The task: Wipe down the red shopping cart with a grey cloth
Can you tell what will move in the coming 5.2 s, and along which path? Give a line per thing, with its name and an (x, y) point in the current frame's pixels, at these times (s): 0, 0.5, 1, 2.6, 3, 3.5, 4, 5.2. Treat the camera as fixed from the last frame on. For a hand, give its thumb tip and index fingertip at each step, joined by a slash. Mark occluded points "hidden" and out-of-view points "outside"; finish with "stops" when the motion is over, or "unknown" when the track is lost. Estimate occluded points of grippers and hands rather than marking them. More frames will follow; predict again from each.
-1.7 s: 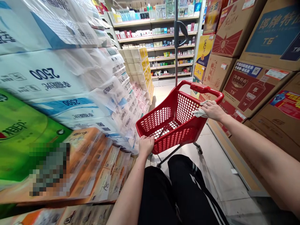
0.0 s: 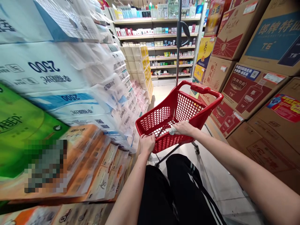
red shopping cart: (176, 120) (176, 119) (176, 119) (176, 118) (175, 118) (175, 118) (177, 119) (185, 118)
grey cloth: (172, 130) (159, 137) hidden (154, 139) (164, 133) (197, 112) (200, 114) (205, 114)
left hand: (154, 135)/(156, 138) (154, 134)/(153, 129) (154, 134)/(154, 131) (147, 132)/(150, 127) (150, 133)/(153, 131) (151, 133)/(154, 132) (152, 134)/(154, 134) (163, 131)/(163, 136)
right hand: (174, 132)/(177, 128) (162, 139)/(164, 134) unknown

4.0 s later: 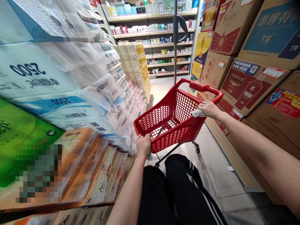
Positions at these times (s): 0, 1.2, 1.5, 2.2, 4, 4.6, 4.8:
red shopping cart: (174, 119) (182, 118) (183, 116) (185, 112) (181, 115) stops
grey cloth: (197, 112) (203, 113) (177, 127) (208, 102) hidden (209, 106) (197, 116)
left hand: (148, 136)/(152, 135) (160, 132)/(160, 137) (161, 131)/(161, 135) (166, 129)/(165, 134) (164, 134)/(164, 139) stops
right hand: (197, 114)/(199, 110) (201, 112)/(205, 112) (178, 127)/(181, 126) (208, 106)/(210, 100) unknown

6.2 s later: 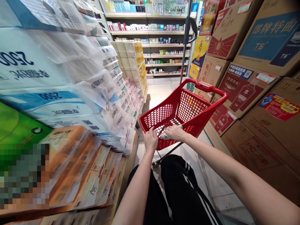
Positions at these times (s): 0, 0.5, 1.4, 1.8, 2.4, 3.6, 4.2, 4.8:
grey cloth: (165, 134) (200, 114) (190, 119) (170, 132) (205, 108) (170, 130) (210, 101) (200, 117)
left hand: (155, 131)/(155, 127) (157, 134)/(158, 130) (159, 133)/(160, 132) (158, 133)/(159, 132) (158, 133)/(159, 132) (156, 135)/(159, 135) (157, 135)/(159, 139) (161, 136)/(162, 141)
right hand: (166, 136)/(168, 132) (198, 117)/(200, 114) (188, 117)/(191, 118) (170, 128)/(174, 128) (204, 105)/(207, 105) (171, 129)/(172, 128) (207, 106)/(208, 101) (199, 116)/(199, 114)

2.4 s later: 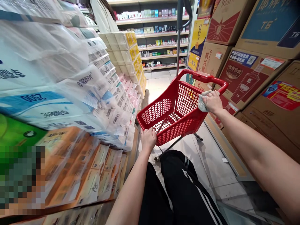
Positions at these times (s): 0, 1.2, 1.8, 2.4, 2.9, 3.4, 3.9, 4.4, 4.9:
grey cloth: (203, 101) (167, 127) (208, 94) (198, 111) (178, 125) (205, 98) (189, 118) (194, 106) (183, 114)
left hand: (154, 131)/(156, 129) (152, 132)/(155, 132) (153, 132)/(156, 136) (157, 133)/(159, 138) (155, 133)/(157, 138) (156, 133)/(158, 138) (159, 132)/(161, 136) (161, 131)/(162, 134) (165, 134)/(161, 139)
right hand: (202, 98)/(206, 99) (167, 125)/(168, 124) (205, 99)/(206, 94) (197, 110)/(197, 108) (178, 127)/(176, 124) (205, 99)/(205, 96) (178, 122)/(177, 121) (191, 106)/(190, 107) (178, 119)/(185, 111)

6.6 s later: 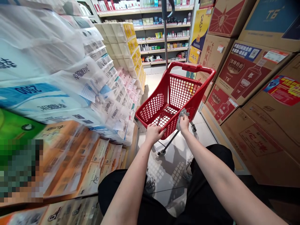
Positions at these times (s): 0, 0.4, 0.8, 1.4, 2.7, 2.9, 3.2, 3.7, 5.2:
grey cloth: (181, 117) (182, 120) (182, 122) hidden (173, 130) (172, 128) (170, 138) (171, 137) (193, 100)
left hand: (165, 130)/(161, 134) (164, 131)/(161, 135) (167, 130)/(164, 134) (165, 130)/(162, 134) (164, 130)/(162, 131) (164, 129)/(163, 126) (159, 125)/(161, 123) (159, 125)/(162, 123) (161, 129)/(161, 134)
right hand: (182, 115)/(180, 113) (186, 117)/(183, 116) (182, 121)/(180, 119) unknown

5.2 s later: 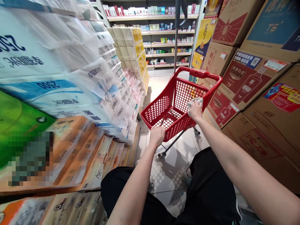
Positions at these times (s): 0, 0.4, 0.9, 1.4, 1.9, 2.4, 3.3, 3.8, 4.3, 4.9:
red shopping cart: (178, 105) (178, 107) (175, 105) (172, 104) (165, 104) (161, 104) (160, 102) (159, 102) (160, 102) (161, 103)
grey cloth: (196, 103) (198, 102) (181, 120) (184, 110) (175, 126) (172, 130) (172, 129) (170, 136) (175, 132) (181, 122)
left hand: (165, 128)/(165, 133) (171, 129)/(171, 132) (168, 131)/(168, 125) (167, 130)/(165, 133) (167, 129)/(166, 132) (165, 130)/(164, 132) (163, 127)/(163, 129) (165, 127)/(164, 129) (167, 127)/(167, 128) (170, 131)/(170, 129)
right hand: (189, 104)/(190, 103) (188, 107)/(188, 106) (171, 129)/(170, 129) (180, 114)/(181, 108) (175, 129)/(175, 123) (173, 131)/(172, 124) (172, 130)/(172, 129) (172, 132)/(171, 132) (176, 129)/(175, 128) (180, 119)/(179, 116)

